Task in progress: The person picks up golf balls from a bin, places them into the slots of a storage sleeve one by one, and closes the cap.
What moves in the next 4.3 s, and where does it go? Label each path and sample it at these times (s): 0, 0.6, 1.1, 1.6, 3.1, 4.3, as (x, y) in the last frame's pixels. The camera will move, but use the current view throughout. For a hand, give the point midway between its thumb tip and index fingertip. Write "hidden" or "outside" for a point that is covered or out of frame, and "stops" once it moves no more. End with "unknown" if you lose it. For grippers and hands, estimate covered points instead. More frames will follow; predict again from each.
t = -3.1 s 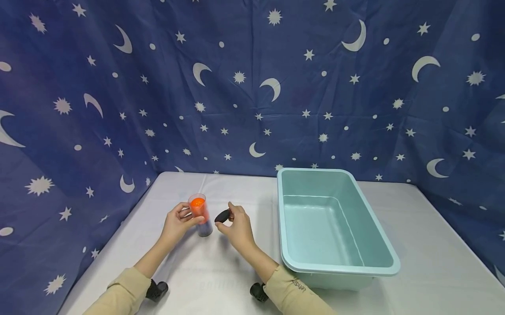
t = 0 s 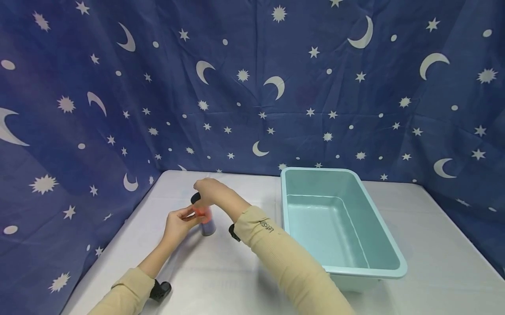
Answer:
right hand: (196, 199) (200, 204) (201, 202) (202, 203) (215, 206) (216, 207)

